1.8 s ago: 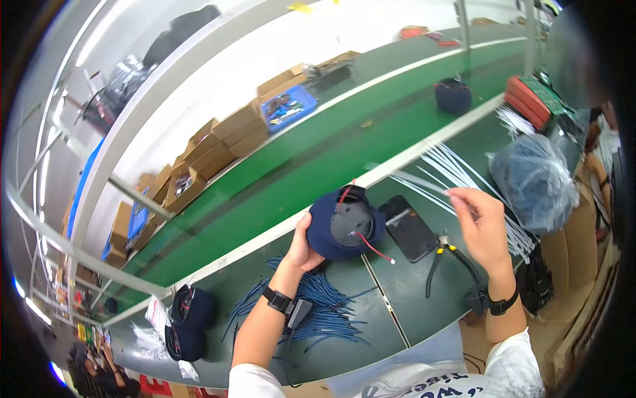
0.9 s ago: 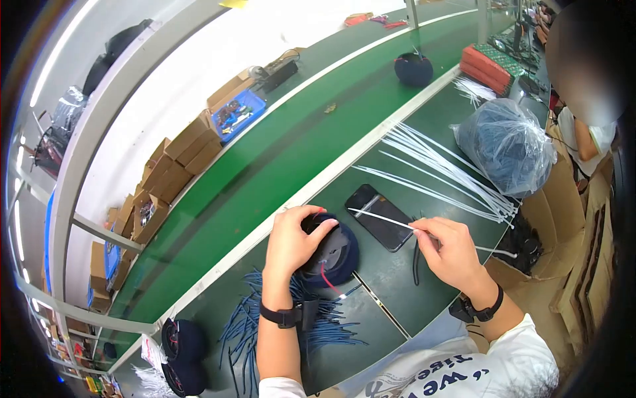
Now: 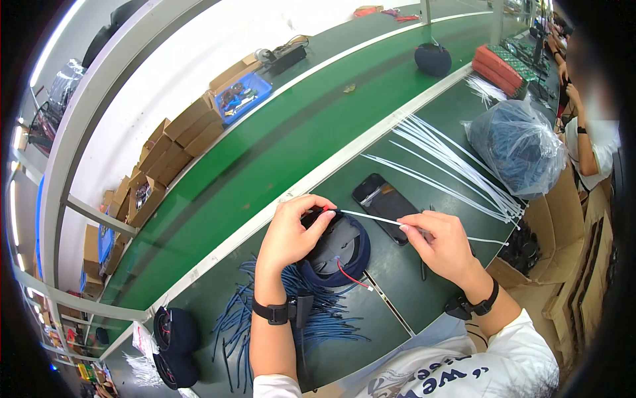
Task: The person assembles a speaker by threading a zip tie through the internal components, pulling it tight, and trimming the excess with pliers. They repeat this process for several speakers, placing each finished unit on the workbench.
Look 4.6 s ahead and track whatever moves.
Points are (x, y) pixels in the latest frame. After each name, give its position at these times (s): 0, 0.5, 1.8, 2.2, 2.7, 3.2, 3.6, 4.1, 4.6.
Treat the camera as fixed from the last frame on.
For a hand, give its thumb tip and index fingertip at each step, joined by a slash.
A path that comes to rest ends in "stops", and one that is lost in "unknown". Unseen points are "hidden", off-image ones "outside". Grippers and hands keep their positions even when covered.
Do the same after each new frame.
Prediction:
navy fabric-covered round speaker: (335, 250) (336, 250) (335, 253) (336, 252) (337, 250) (324, 237) (323, 237) (324, 236) (308, 243)
white zip tie: (397, 223) (362, 208) (364, 206) (347, 211) (356, 204) (368, 201) (367, 215) (367, 227) (364, 241)
left hand: (332, 214)/(331, 207) (336, 215)/(333, 209) (337, 214)/(334, 207) (342, 214)/(338, 207) (340, 215)/(336, 209) (373, 241)/(367, 231) (368, 240)/(365, 231) (375, 243)/(367, 224) (364, 257)/(362, 230)
right hand: (406, 230)/(403, 224) (369, 213)/(372, 205) (375, 207)/(377, 206) (351, 212)/(354, 208) (363, 207)/(365, 205) (389, 201)/(380, 193) (386, 222)/(378, 218) (375, 232)/(372, 226) (376, 234)/(372, 232)

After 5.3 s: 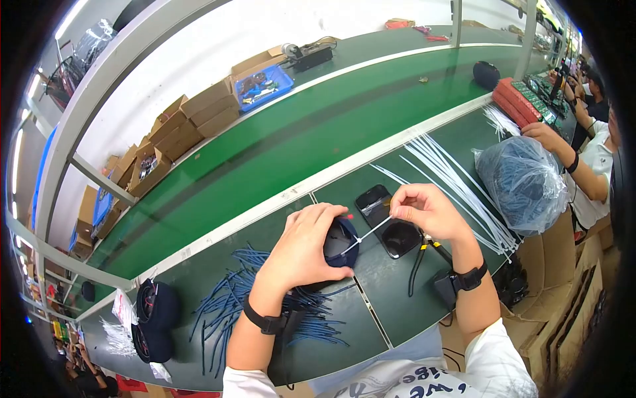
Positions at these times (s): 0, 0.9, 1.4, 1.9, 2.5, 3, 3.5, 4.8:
navy fabric-covered round speaker: (333, 246) (277, 277) (312, 254) (321, 247) (318, 248) (322, 247) (323, 245) (327, 244)
white zip tie: (372, 231) (379, 235) (358, 277) (364, 286) (359, 292) (360, 286) (358, 284) (356, 294)
left hand: (352, 272)/(343, 211) (224, 287)/(196, 248) (332, 294)/(281, 225) (339, 296)/(284, 211) (327, 280)/(308, 226) (319, 263)/(305, 225) (337, 288)/(329, 276) (335, 282)/(305, 212)
right hand: (390, 214)/(392, 215) (393, 212)/(382, 209) (356, 278)/(339, 204) (356, 288)/(339, 207) (348, 282)/(330, 218) (345, 261)/(331, 214) (369, 301)/(370, 273) (347, 284)/(335, 205)

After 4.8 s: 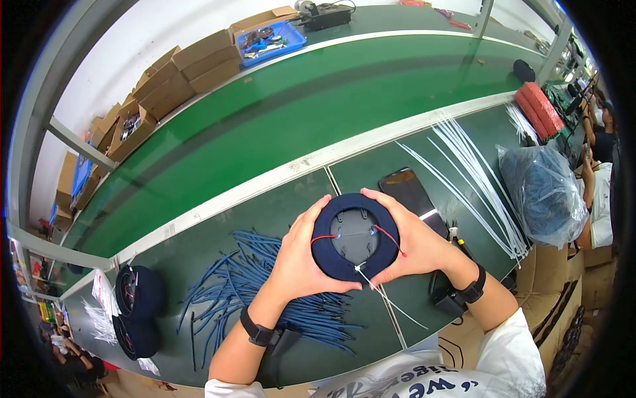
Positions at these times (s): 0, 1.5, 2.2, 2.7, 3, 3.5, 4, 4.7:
white zip tie: (386, 298) (386, 296) (377, 269) (375, 292) (375, 292) (375, 292) (375, 292) (390, 294)
blue braided cord: hidden hidden hidden hidden (327, 311) (394, 264) (353, 273) (397, 243)
left hand: (357, 280)/(329, 194) (362, 282)/(332, 216) (356, 271)/(362, 257) (326, 312)/(318, 291) (323, 321)/(319, 311) (332, 273)/(352, 269) (345, 276)/(338, 262) (357, 280)/(332, 221)
right hand: (373, 284)/(365, 188) (378, 287)/(367, 206) (393, 282)/(397, 271) (329, 323)/(331, 314) (337, 319)/(339, 310) (447, 217)/(432, 188) (364, 273)/(361, 263) (384, 251)/(382, 238)

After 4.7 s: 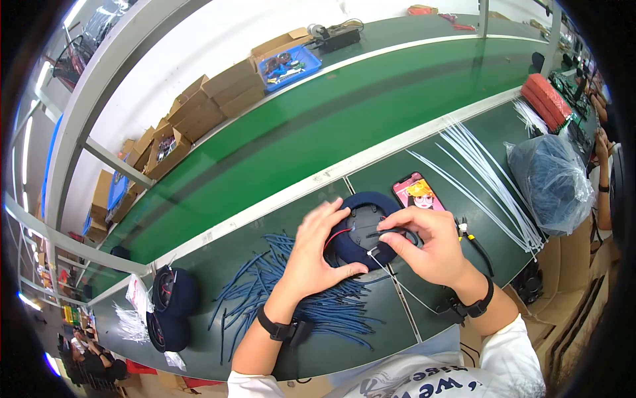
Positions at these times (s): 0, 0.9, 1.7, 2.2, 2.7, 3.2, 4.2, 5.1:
navy fabric-covered round speaker: (364, 230) (348, 230) (344, 237) (341, 237) (337, 235) (335, 231) (321, 143) (321, 143)
white zip tie: (397, 282) (432, 206) (423, 209) (423, 203) (418, 202) (415, 197) (353, 128) (353, 128)
blue braided cord: (397, 232) (401, 267) (398, 265) (396, 264) (374, 264) hidden hidden hidden
navy fabric-covered round speaker: (175, 292) (175, 292) (175, 292) (175, 292) (175, 292) (175, 292) (179, 289) (363, 231)
left hand: (369, 270)/(345, 218) (351, 252)/(341, 259) (343, 282)/(344, 280) (337, 295)/(308, 255) (338, 291)/(304, 257) (352, 269)/(317, 258) (189, 306)/(153, 260) (341, 260)/(386, 198)
right hand: (387, 240)/(383, 228) (385, 266)/(384, 256) (380, 267)/(378, 262) (380, 264)/(376, 256) (376, 269)/(371, 263) (377, 278)/(368, 265) (376, 265)/(376, 259) (410, 219)/(399, 200)

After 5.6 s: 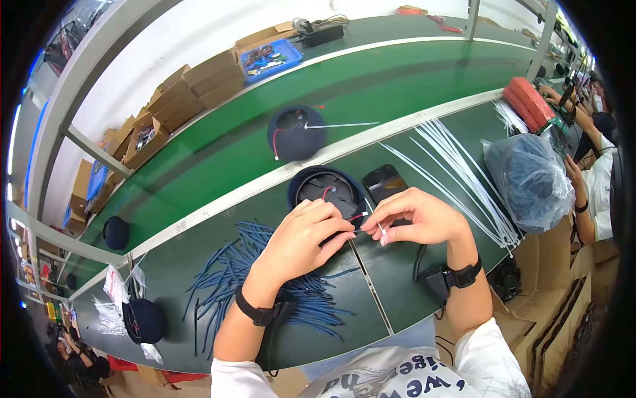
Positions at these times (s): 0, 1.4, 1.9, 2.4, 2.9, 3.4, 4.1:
navy fabric-covered round speaker: (326, 201) (322, 197) (321, 196) (321, 195) (322, 193) (327, 194) (370, 204)
white zip tie: (376, 219) (361, 230) (359, 223) (357, 220) (353, 218) (356, 208) (350, 220)
left hand: (348, 242)/(347, 230) (347, 243)/(345, 237) (347, 244)/(346, 236) (343, 237)/(344, 230) (351, 238)/(342, 226) (346, 241)/(344, 232) (335, 230)/(332, 182)
right hand: (381, 239)/(365, 228) (361, 244)/(366, 226) (361, 241)/(365, 232) (357, 237)/(361, 225) (359, 230)/(358, 224) (354, 235)/(355, 230) (371, 215)/(381, 211)

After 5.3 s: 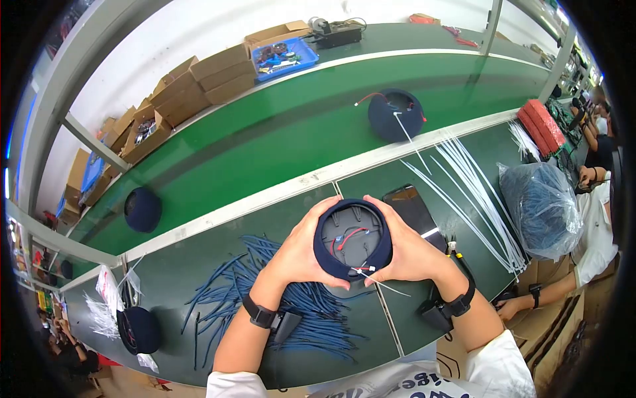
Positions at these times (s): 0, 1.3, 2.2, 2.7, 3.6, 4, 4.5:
white zip tie: (380, 284) (373, 297) (376, 304) (381, 302) (382, 300) (372, 295) (380, 279)
left hand: (349, 287)/(338, 198) (330, 262)/(336, 232) (333, 271)/(330, 253) (341, 263)/(335, 261) (331, 243)/(329, 218) (356, 300)/(358, 288) (357, 284)/(357, 273)
right hand: (368, 283)/(369, 197) (377, 258)/(375, 252) (374, 241)/(377, 239) (383, 267)/(383, 261) (373, 242)/(374, 215) (380, 308)/(392, 293) (394, 292)/(403, 283)

